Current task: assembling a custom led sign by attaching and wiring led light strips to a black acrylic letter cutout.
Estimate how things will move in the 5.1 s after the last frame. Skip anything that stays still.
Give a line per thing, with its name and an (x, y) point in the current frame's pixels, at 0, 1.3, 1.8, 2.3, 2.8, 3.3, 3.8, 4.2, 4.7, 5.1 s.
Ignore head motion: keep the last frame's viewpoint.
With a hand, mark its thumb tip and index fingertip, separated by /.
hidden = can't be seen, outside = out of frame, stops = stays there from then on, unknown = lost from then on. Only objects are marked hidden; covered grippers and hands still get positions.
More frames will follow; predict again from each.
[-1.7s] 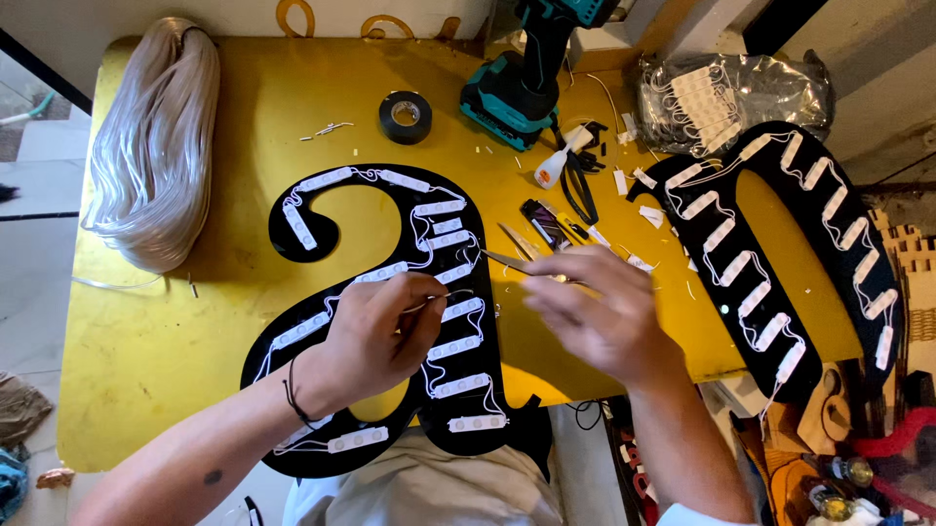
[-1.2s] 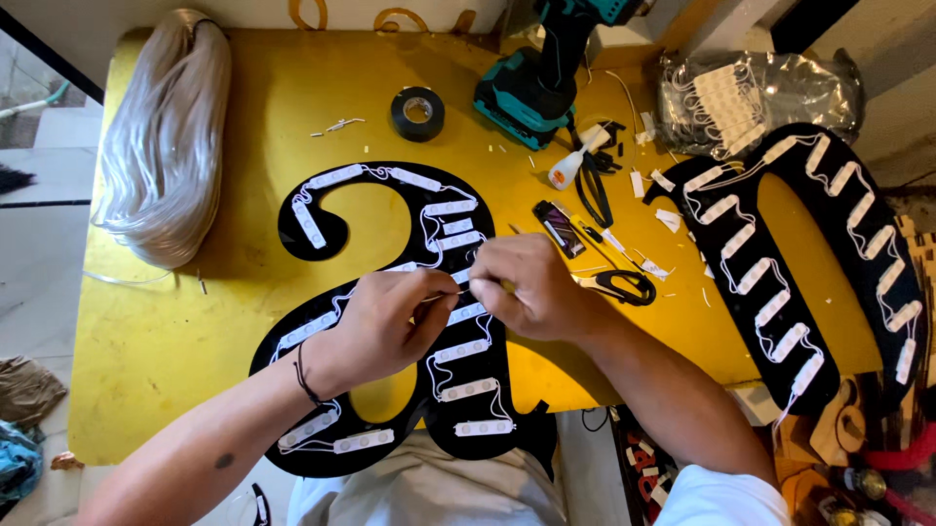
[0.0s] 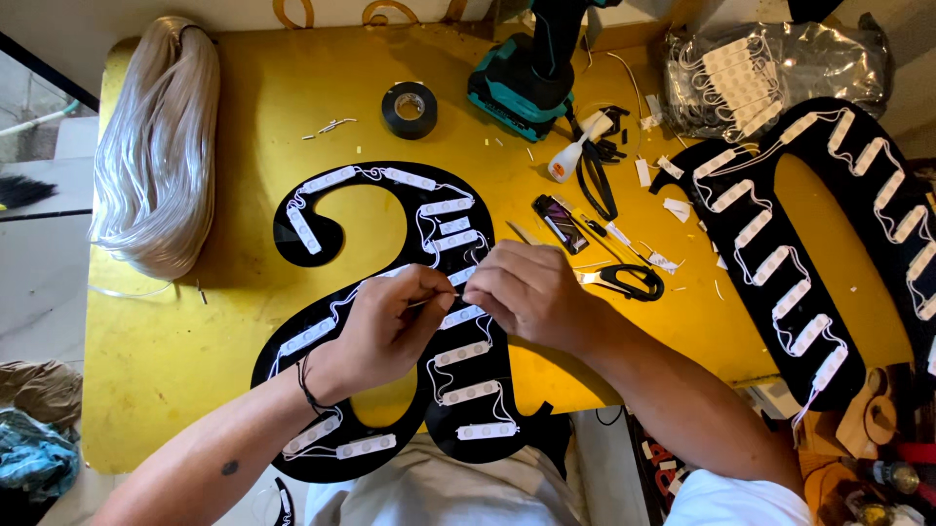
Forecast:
short thin white wire: (439, 298) (437, 294) (436, 292) (426, 284) (440, 269) (458, 241) (465, 250) stops
left hand: (443, 295)/(452, 297) (444, 295)/(453, 295) (443, 293)/(452, 297) (437, 281)/(445, 283) (436, 277)/(449, 267) (449, 249)/(448, 243) (463, 256)/(459, 254) (464, 252)/(465, 253) (473, 260)/(469, 255) (472, 260)/(469, 257)
right hand: (462, 301)/(465, 292) (459, 290)/(465, 292) (457, 289)/(459, 286) (461, 286)/(450, 258) (496, 237)/(508, 261) (506, 248)/(500, 243) (499, 257)/(493, 255) (495, 258)/(490, 252) (490, 254)/(490, 254) (485, 246)/(480, 246)

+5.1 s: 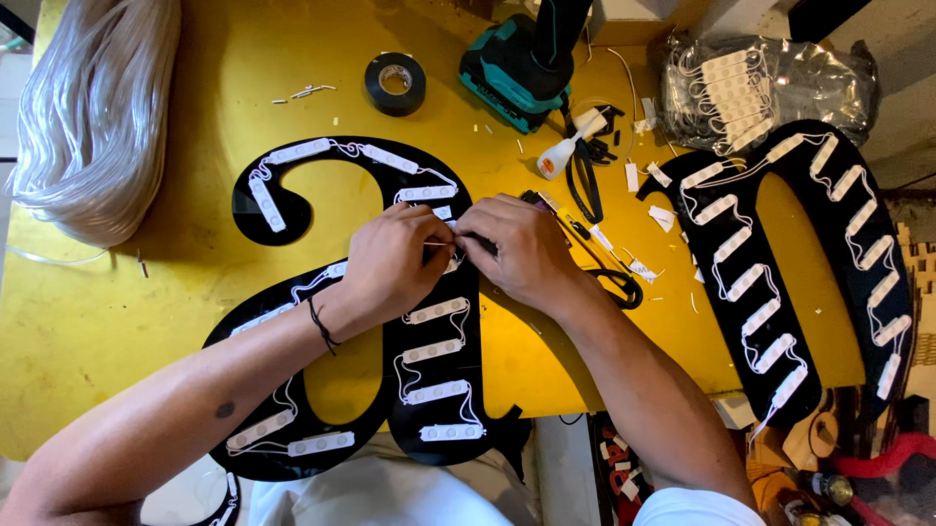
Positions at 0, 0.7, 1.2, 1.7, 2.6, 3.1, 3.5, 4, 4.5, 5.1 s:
right hand: (464, 237)/(459, 237) (465, 237)/(463, 240) (455, 234)/(457, 238) (461, 237)/(458, 242) (475, 254)/(475, 247) (463, 251)/(463, 248) (467, 251)/(468, 251) (462, 247)/(460, 236) (459, 238)/(462, 239) (458, 243)/(464, 244)

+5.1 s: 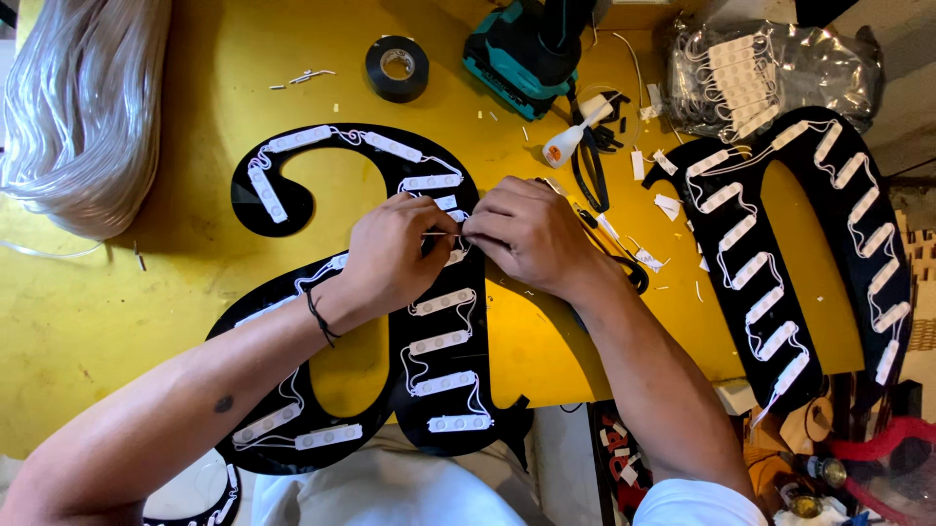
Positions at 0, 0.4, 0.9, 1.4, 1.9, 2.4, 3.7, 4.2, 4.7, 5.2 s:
short thin white wire: (440, 234) (436, 218) (431, 217) (437, 218) (445, 231) stops
left hand: (447, 241)/(447, 241) (444, 226)/(440, 224) (449, 223)/(460, 222) (450, 234)/(458, 230) (437, 237)/(443, 235) (437, 239)/(441, 238) (453, 238)/(445, 241) (452, 239)/(450, 240) (451, 239)/(448, 241) (449, 242)/(444, 245)
right hand: (465, 234)/(471, 235) (460, 229)/(465, 234) (457, 229)/(460, 226) (459, 229)/(458, 231) (466, 230)/(451, 234) (468, 230)/(455, 229) (467, 228)/(464, 228) (468, 226)/(466, 229) (469, 233)/(468, 232) (465, 235)/(466, 242)

